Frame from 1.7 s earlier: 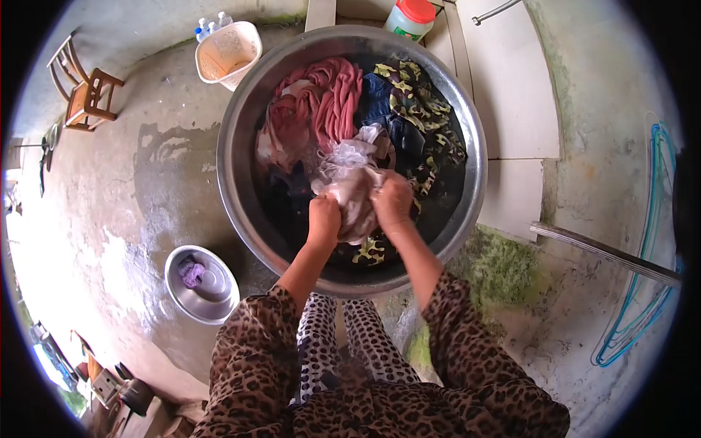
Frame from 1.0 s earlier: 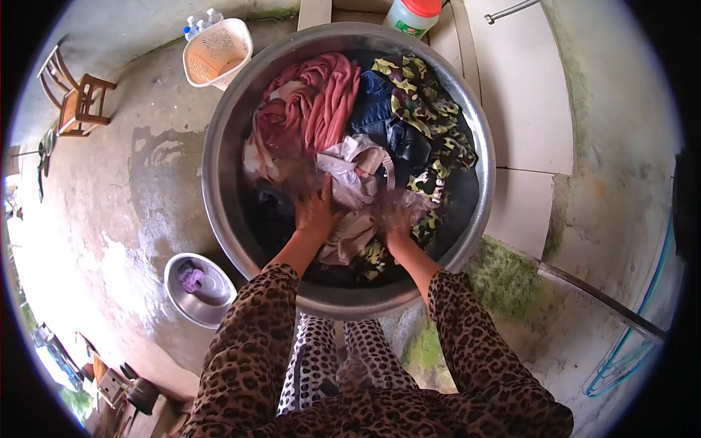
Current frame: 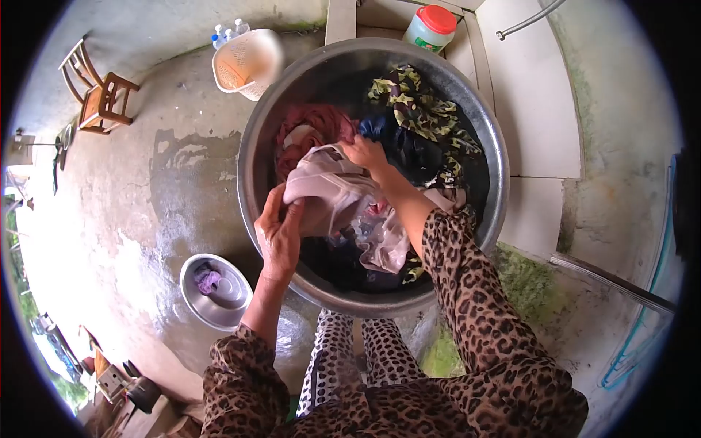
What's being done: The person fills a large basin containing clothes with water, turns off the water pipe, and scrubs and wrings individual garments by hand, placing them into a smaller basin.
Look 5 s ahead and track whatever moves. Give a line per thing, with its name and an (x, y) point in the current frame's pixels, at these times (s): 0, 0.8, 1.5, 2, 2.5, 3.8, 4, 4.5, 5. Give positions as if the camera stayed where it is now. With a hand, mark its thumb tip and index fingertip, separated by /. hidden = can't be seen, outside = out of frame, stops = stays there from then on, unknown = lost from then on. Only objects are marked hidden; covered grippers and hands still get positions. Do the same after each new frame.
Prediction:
pale lilac bra: (326, 192) (289, 179) (278, 154) (269, 164) (308, 161) (324, 224) (339, 205) (318, 207) (324, 212)
dark pink garment: (314, 129) (380, 211) (409, 231) (444, 211) (447, 196) stops
camouflage garment: (422, 109) (422, 109) (422, 109) (346, 187) (369, 213) stops
blue denim garment: (389, 137) (427, 143) stops
left hand: (300, 199)/(296, 184) (269, 195)/(258, 182) (252, 183)/(241, 166) (249, 190)/(238, 170) (317, 207)/(307, 173) (323, 207)/(335, 209) (300, 202)/(311, 200) (286, 201)/(313, 197) (305, 196)/(327, 199)
right hand: (341, 164)/(343, 152) (400, 210)/(402, 188) (362, 196)/(372, 198) (393, 230)/(407, 218) (327, 209)/(315, 178) (322, 206)/(330, 208) (352, 175)/(357, 174) (329, 213)/(324, 208) (308, 230)/(312, 228)

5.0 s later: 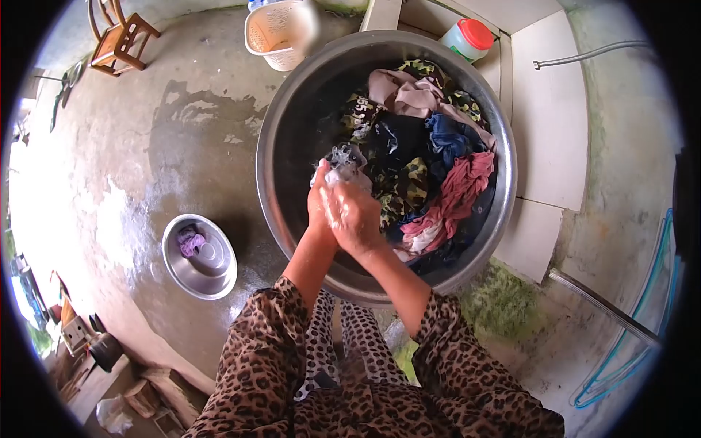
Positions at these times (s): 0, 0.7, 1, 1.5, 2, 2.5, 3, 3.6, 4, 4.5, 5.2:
pale lilac bra: (344, 181) (334, 187) (328, 200) (335, 190) (335, 192) (321, 217) (348, 202) (366, 194) (372, 206) (370, 183) (362, 174)
left hand: (325, 163)/(348, 169) (311, 166)/(323, 177) (314, 155)/(343, 167) (335, 174)/(346, 180) (324, 180)/(309, 182) (333, 175)/(349, 178) (338, 187)/(345, 188) (341, 215)/(329, 179) (346, 174)/(348, 166) (347, 138)/(337, 126) (338, 150)/(342, 158)
right hand: (326, 194)/(331, 193) (348, 185)/(345, 182) (322, 244)/(321, 231) (342, 182)/(345, 186) (354, 200)/(346, 191) (300, 260)/(314, 250) (364, 167)/(369, 181) (398, 192)/(406, 193) (406, 192)/(396, 195) (421, 174)/(399, 165) (389, 190)/(388, 166)

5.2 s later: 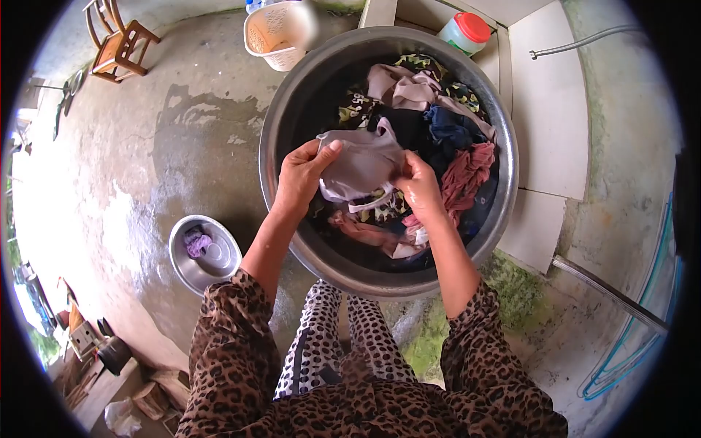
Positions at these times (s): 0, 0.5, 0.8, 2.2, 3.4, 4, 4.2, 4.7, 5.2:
pale lilac bra: (360, 165) (346, 181) (349, 186) (355, 141) (344, 183) (394, 251) (404, 249) (378, 301) (410, 244)
left hand: (335, 142)/(340, 150) (325, 173)/(336, 166) (344, 213)/(354, 209) (311, 127)/(340, 114) (338, 191)/(325, 172) (362, 179)/(401, 208) (371, 203)/(395, 243) (378, 205)/(415, 232) (410, 243)/(444, 267)
right hand: (388, 181)/(387, 158) (391, 161)/(383, 174) (375, 159)/(368, 160) (397, 182)/(407, 122) (361, 186)/(356, 177) (428, 269)/(418, 259) (453, 270)/(439, 255) (423, 361)/(391, 342) (428, 190)/(416, 180)

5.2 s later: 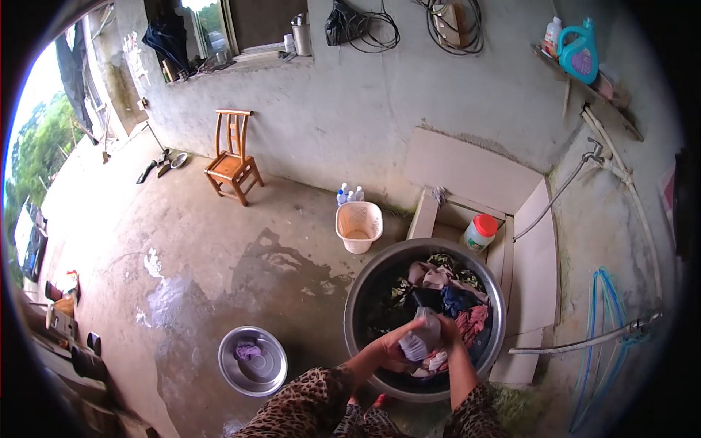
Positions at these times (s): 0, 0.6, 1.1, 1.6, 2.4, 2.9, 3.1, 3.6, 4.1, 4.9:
pale lilac bra: (421, 336) (439, 330) (433, 343) (434, 326) (422, 336) (425, 340) (441, 342) (436, 329) (405, 335) (260, 344)
light pink and white garment: (433, 362) (433, 362) (433, 362) (433, 362) (433, 362) (433, 362) (433, 362) (433, 362) (433, 362) (396, 360)
left hand: (419, 323)/(433, 337) (441, 331)/(450, 333) (440, 347)/(428, 344) (423, 324)/(429, 342) (438, 354)/(422, 345) (420, 335)/(436, 353) (435, 337)/(461, 350) (452, 343)/(446, 354) (424, 351)/(412, 349) (284, 346)/(269, 343)
right hand: (432, 317)/(427, 315) (451, 312)/(437, 312) (425, 326)/(432, 321) (468, 305)/(439, 303) (420, 317)/(424, 322) (471, 311)/(441, 302) (482, 313)/(445, 290) (445, 302)/(443, 310) (413, 313)/(419, 317) (406, 367)/(412, 358)

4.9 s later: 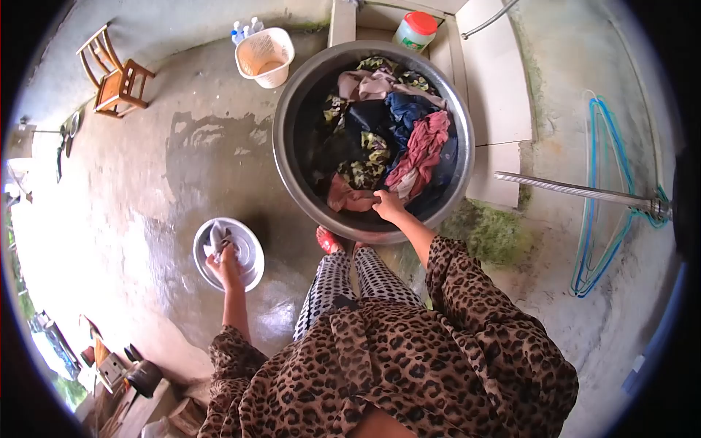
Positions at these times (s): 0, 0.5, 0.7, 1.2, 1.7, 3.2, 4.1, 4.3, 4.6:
pale lilac bra: (220, 241) (241, 251) stops
dark pink garment: (424, 148) (424, 148) (427, 138) (414, 150) (414, 151) (417, 92) (344, 161) (349, 160) (346, 145)
light pink and white garment: (359, 197) (361, 196) (384, 186) (375, 190) (395, 182) (410, 161) stops
left hand: (230, 244)/(216, 248) (234, 255)/(228, 253) (259, 229)/(259, 225) (364, 196)/(362, 164) (364, 193)/(361, 181) (364, 82)/(371, 66) (353, 172)/(344, 148) (349, 159)/(347, 140) (336, 152)/(335, 141)
right hand: (373, 205)/(377, 191) (371, 192)/(379, 195) (395, 170)/(400, 172) (381, 185)/(381, 166) (387, 185)/(382, 173) (501, 38)/(492, 31) (356, 159)/(353, 148) (356, 150)/(352, 142) (363, 135)/(362, 129)

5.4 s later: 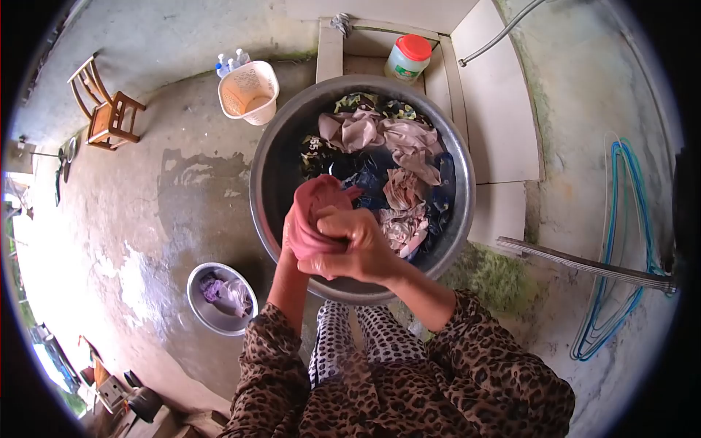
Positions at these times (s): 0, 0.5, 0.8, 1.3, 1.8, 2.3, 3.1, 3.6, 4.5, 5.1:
dark pink garment: (320, 214) (320, 198) (319, 200) (321, 204) (319, 205) (320, 220) (321, 206) (312, 227) (327, 206) (312, 224)
left hand: (340, 199)/(339, 183) (310, 215)/(292, 195) (324, 221)/(310, 195) (331, 213)/(322, 203) (300, 202)/(308, 208) (311, 195)/(323, 199) (321, 228)/(300, 215) (293, 205)/(314, 198) (320, 220)/(314, 210) (298, 203)/(315, 203)
right hand: (311, 257)/(322, 250) (350, 194)/(350, 179) (337, 218)/(329, 200) (340, 210)/(337, 202) (332, 206)/(330, 198) (297, 266)/(299, 251) (347, 235)/(333, 226) (302, 274)/(297, 265) (341, 195)/(342, 191) (318, 239)/(306, 235)

